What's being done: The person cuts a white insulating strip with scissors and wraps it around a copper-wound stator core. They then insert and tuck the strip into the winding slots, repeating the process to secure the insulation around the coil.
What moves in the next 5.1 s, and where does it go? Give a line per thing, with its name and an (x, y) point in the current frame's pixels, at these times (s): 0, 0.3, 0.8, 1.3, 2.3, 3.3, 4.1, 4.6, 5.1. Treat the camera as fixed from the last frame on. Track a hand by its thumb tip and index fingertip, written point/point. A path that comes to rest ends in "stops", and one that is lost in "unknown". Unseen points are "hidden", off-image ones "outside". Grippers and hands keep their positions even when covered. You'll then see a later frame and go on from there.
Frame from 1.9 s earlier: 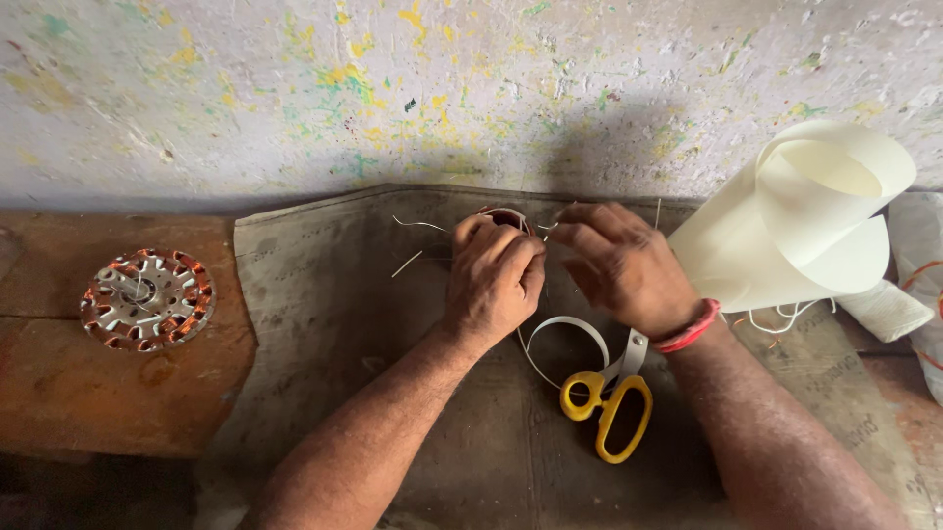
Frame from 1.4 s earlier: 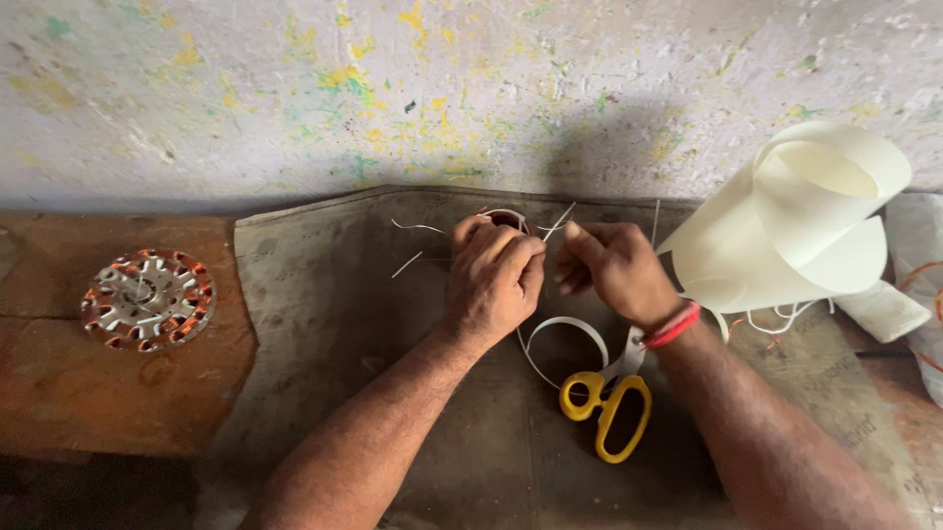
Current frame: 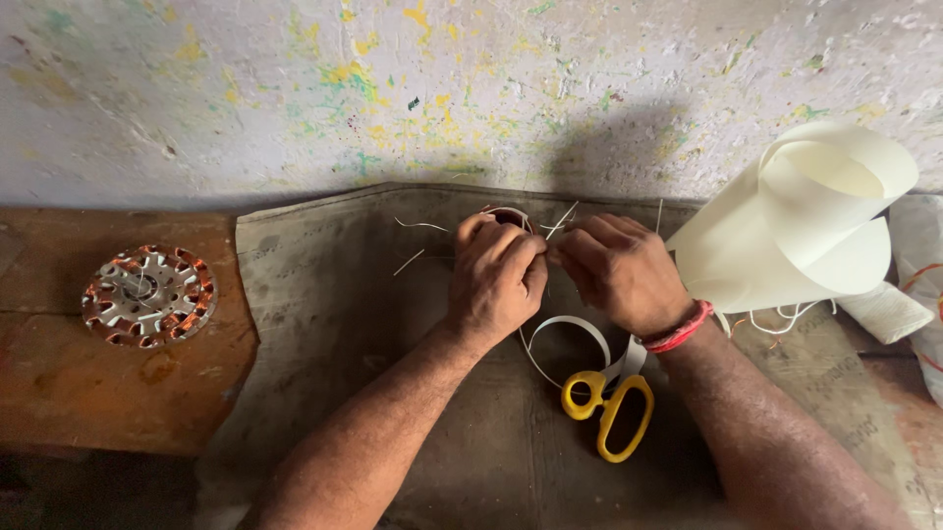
right hand: (564, 263)/(566, 249) (572, 227)/(552, 259) (567, 261)/(561, 245) (574, 231)/(557, 263) (590, 229)/(586, 212) (598, 230)/(598, 234) (579, 229)/(574, 240) (566, 265)/(565, 244) (572, 260)/(566, 251)

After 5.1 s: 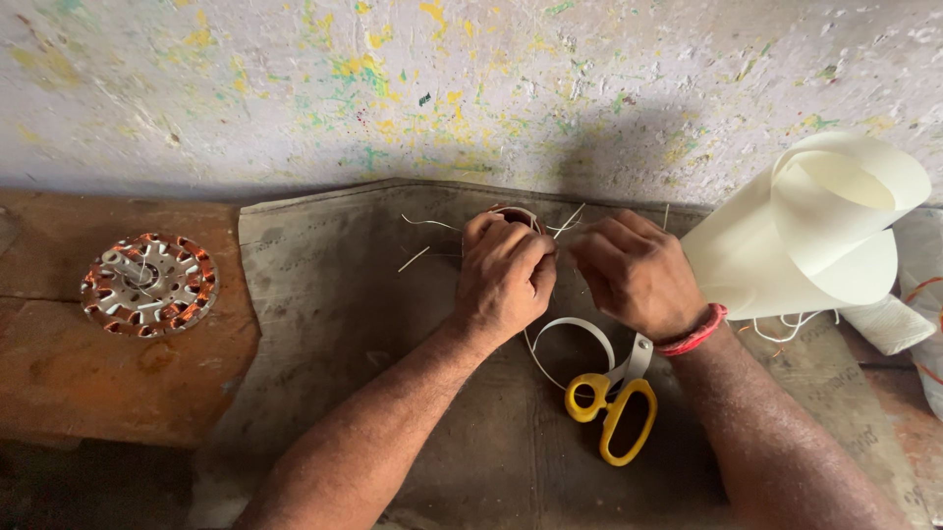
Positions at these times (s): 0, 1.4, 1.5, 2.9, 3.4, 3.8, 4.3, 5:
right hand: (580, 260)/(575, 252) (573, 247)/(580, 243) (572, 246)/(584, 241) (569, 237)/(580, 230) (571, 260)/(576, 233) (569, 242)/(582, 234) (568, 240)/(584, 231) (567, 231)/(582, 220)

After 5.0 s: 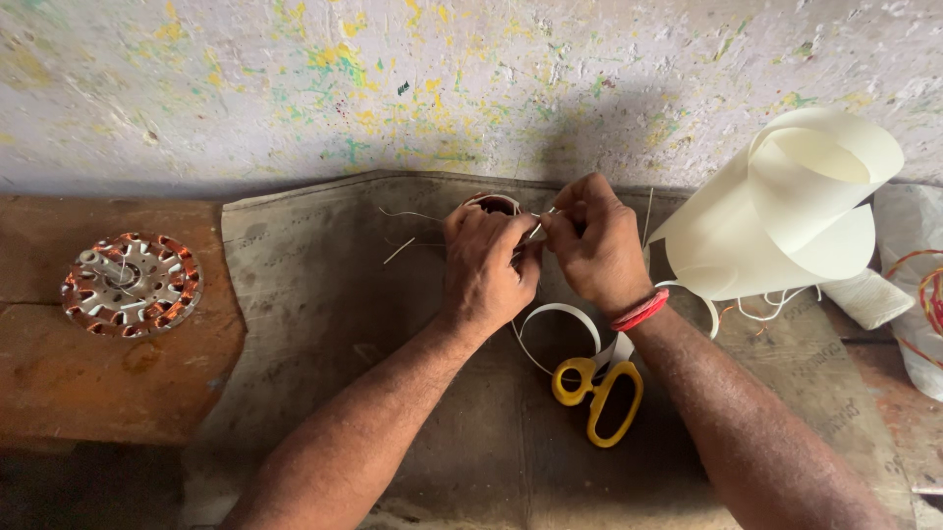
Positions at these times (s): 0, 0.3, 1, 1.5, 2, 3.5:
yellow-handled scissors: (611, 359) (611, 359) (615, 357) (617, 352) (637, 350) (584, 398)
right hand: (547, 216)/(562, 205) (580, 220)/(603, 201) (567, 372)/(616, 344) (569, 367)/(614, 345) (629, 375)/(641, 363) (610, 460)/(578, 389)

